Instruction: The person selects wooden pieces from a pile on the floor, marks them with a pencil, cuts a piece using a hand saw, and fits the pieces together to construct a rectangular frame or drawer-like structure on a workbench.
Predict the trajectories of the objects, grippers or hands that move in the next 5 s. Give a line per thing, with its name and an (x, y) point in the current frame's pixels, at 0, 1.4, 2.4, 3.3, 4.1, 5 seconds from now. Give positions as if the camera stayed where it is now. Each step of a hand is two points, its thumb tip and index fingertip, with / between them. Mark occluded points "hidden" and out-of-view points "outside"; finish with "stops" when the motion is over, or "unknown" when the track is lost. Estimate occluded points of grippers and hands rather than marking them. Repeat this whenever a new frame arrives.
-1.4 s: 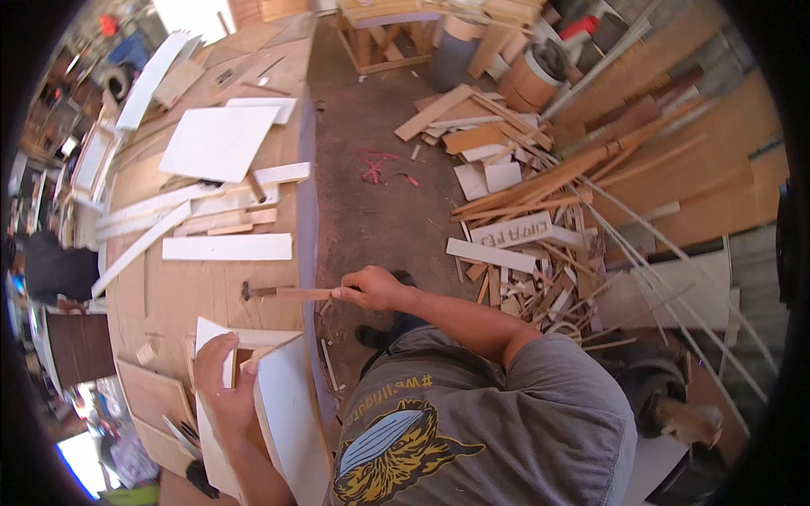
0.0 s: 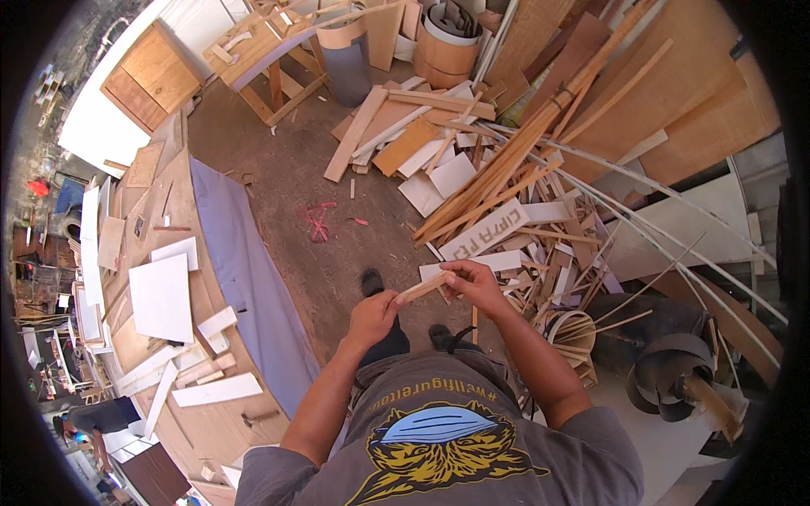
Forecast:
short wooden strip: (423, 287) (472, 338) (400, 272) (407, 247) (417, 245) (411, 255)
small thin wood offcut: hidden hidden (442, 287) (432, 243) hidden hidden
white board with brown lettering: (485, 231) (485, 231) (485, 231) (485, 231) (488, 230) (552, 253)
left hand: (402, 302)/(395, 301) (466, 336)/(457, 353) (407, 271)/(406, 276) (405, 244)/(409, 247) (417, 247)/(416, 248) (413, 256)/(410, 258)
right hand: (448, 277)/(441, 267) (499, 331)/(499, 324) (440, 279)/(443, 271) (432, 245)/(434, 231) (485, 241)/(484, 244) (510, 254)/(520, 256)

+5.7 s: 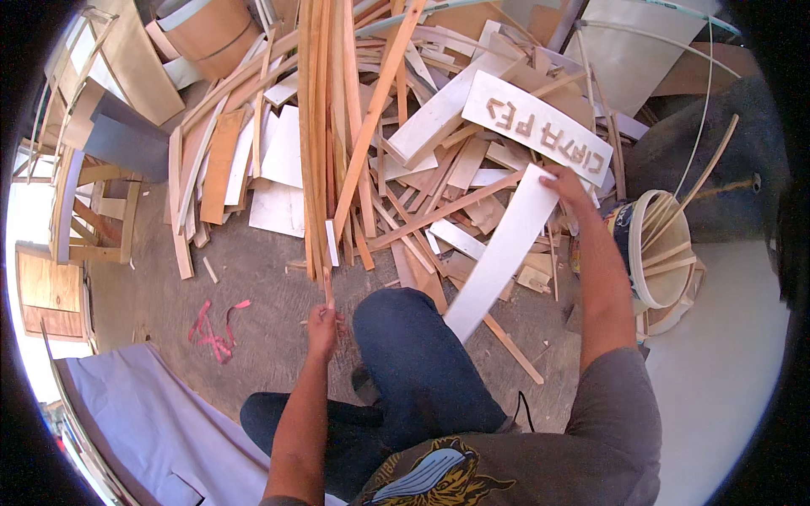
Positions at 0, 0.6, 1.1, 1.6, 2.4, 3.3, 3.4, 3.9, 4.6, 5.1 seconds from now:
short wooden strip: (330, 307) (332, 308) (327, 318) (318, 316) (316, 327) (327, 285) (327, 286) (336, 263) hidden hidden
narrow white plank: (502, 250) (540, 229) stops
long brown wooden slat: (445, 211) (448, 209) (450, 248) (411, 246) (386, 257) (386, 257) (386, 257) (386, 257) hidden hidden
light plywood strip: hidden hidden hidden hidden (443, 180) (438, 218) (438, 218) (384, 228) (217, 304) hidden
left hand: (331, 306)/(331, 308) (333, 309)/(334, 314) (330, 323)/(333, 328) (327, 316)/(328, 323) (323, 328)/(327, 338) (339, 295)/(335, 295) (341, 294)/(336, 293) (340, 264)/(340, 258) (161, 306)/(179, 301) unknown
right hand: (533, 188)/(535, 181) (461, 206)/(461, 195) (461, 247)/(461, 241) (407, 256)/(415, 243) (413, 213)/(411, 205) (459, 247)/(451, 253) (459, 247)/(451, 254) (437, 259)/(434, 273) (271, 325)/(265, 301) unknown

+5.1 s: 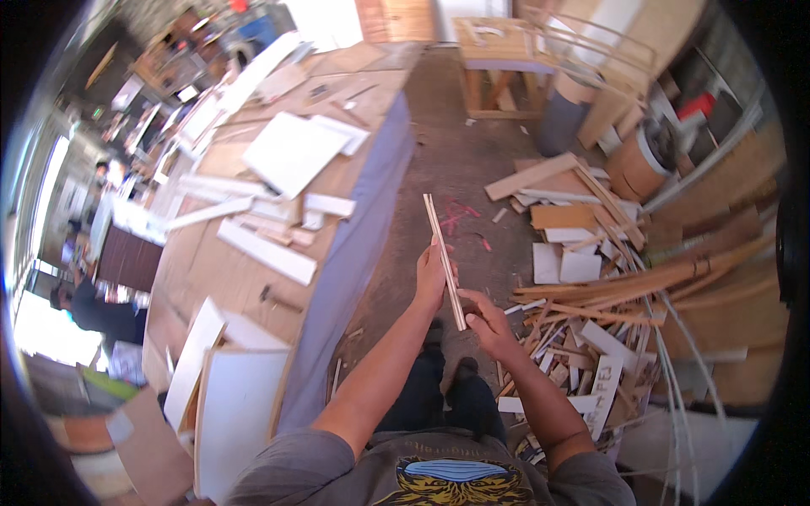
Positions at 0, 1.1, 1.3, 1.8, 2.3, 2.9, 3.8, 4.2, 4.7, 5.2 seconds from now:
light plywood strip: (444, 262) (183, 321) (184, 323) (200, 327) (183, 334) (171, 339) (191, 342) (190, 342) (187, 342) (205, 304)
white rectangular panel: (192, 361) (192, 361) (221, 365) (226, 372) (219, 367) (227, 409) (238, 419) stops
left hand: (436, 238)/(450, 250) (180, 314)/(192, 323) (182, 317)/(192, 325) (197, 322)/(206, 325) (179, 329)/(190, 332) (168, 334)/(178, 343) (181, 336)/(193, 349) (181, 337)/(192, 349) (178, 338)/(189, 347) (187, 332)/(201, 353)
right hand: (470, 320)/(461, 291) (213, 311)/(205, 292) (239, 283)/(250, 271) (242, 293)/(251, 302) (220, 286)/(230, 294) (202, 310)/(209, 320) (216, 323)/(224, 330) (202, 314)/(212, 323) (178, 334)/(185, 339) (197, 297)/(202, 302)

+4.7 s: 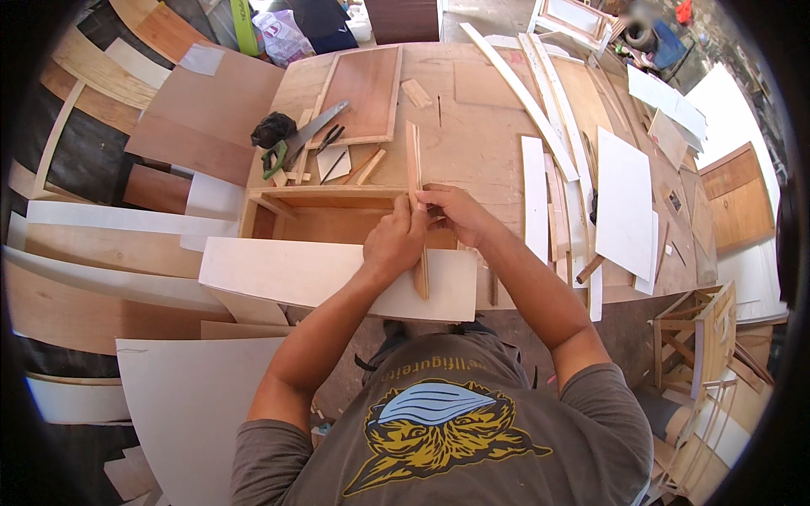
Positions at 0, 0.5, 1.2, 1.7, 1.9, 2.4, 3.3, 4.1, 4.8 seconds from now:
light plywood strip: (418, 210) (466, 196) (459, 210) (456, 211) (455, 211) (466, 207) (469, 210) (454, 215) (457, 213)
left hand: (422, 205)/(408, 211) (441, 223)/(416, 241) (456, 261)/(419, 256) (453, 262)/(416, 255) (450, 263)/(415, 256) (445, 268)/(412, 258) stops
right hand: (420, 191)/(418, 203) (467, 176)/(464, 187) (459, 192)/(459, 204) (455, 194)/(457, 203) (456, 193)/(456, 198) (452, 234)/(445, 232) (462, 247)/(455, 235) (451, 245)/(453, 226) (454, 243)/(452, 226)

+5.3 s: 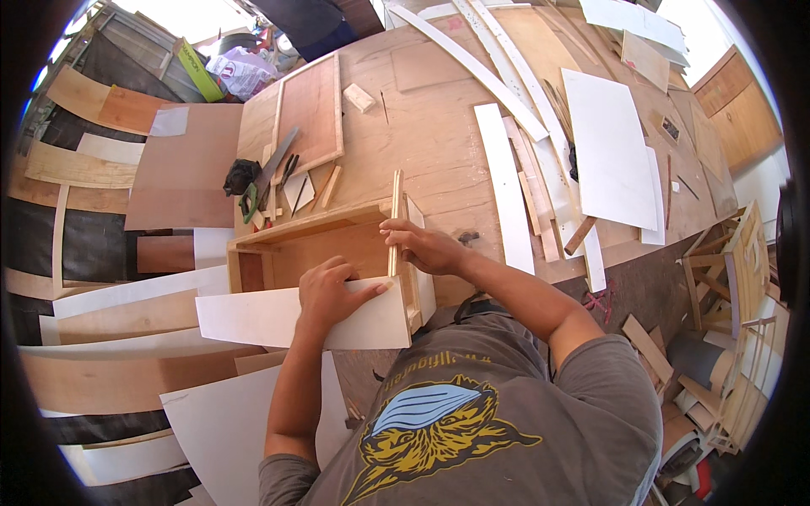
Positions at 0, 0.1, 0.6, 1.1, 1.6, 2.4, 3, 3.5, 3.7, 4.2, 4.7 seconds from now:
light plywood strip: (395, 223) (394, 223) (394, 224) (396, 224) (395, 225) (415, 210) (475, 202) (468, 202) (466, 206) (458, 205) (432, 193)
white rectangular panel: (304, 315) (304, 315) (304, 316) (303, 316) (303, 317) (302, 307) (334, 262) (340, 263) (345, 264) stops
left hand: (382, 288)/(353, 284) (382, 287)/(354, 284) (381, 290)/(355, 284) (384, 288)/(356, 285) (386, 290)/(356, 286) (386, 271)/(356, 278) (414, 225)/(389, 232) (412, 233)/(391, 237) (409, 231)/(391, 236) (405, 230)/(387, 230) (419, 256)/(406, 260)
right hand: (404, 251)/(390, 239) (403, 251)/(389, 239) (405, 250)/(391, 239) (405, 251)/(392, 239) (402, 252)/(393, 241) (421, 244)/(409, 230) (475, 230)/(467, 212) (467, 229)/(461, 213) (467, 231)/(460, 214) (447, 244)/(442, 224) (427, 250)/(413, 229)

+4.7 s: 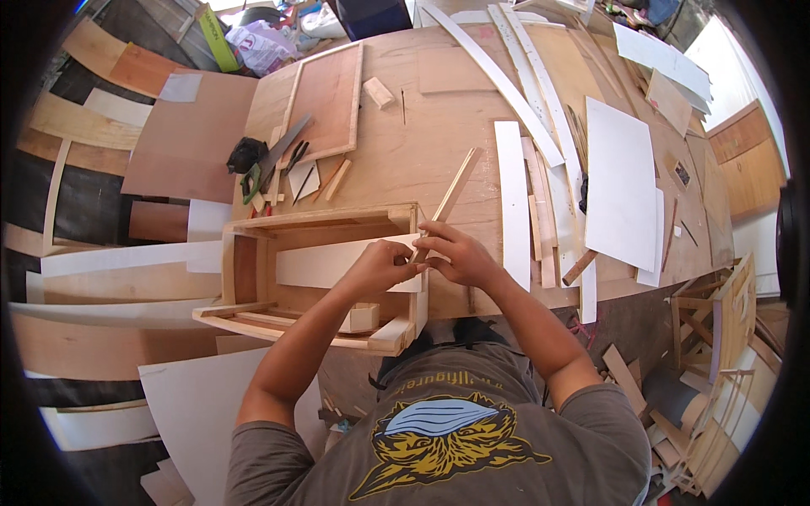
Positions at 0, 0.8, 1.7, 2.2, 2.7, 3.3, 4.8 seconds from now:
light plywood strip: (444, 207) (423, 251) (432, 233) (407, 246) (393, 283) (408, 295) (380, 273)
white rectangular panel: (348, 266) (348, 266) (344, 262) (284, 281) (284, 304) (290, 310) (291, 317)
left hand: (422, 269)/(408, 270) (377, 294)/(376, 287) (323, 266)/(326, 264) (315, 292)/(313, 285) (308, 310)/(310, 311) (329, 283)/(317, 284) (364, 278)/(361, 300)
right hand: (430, 263)/(420, 242) (439, 283)/(448, 261) (408, 233)/(415, 233) (382, 263)/(377, 261) (363, 292)/(365, 291) (377, 302)/(375, 299) (395, 270)/(384, 264)

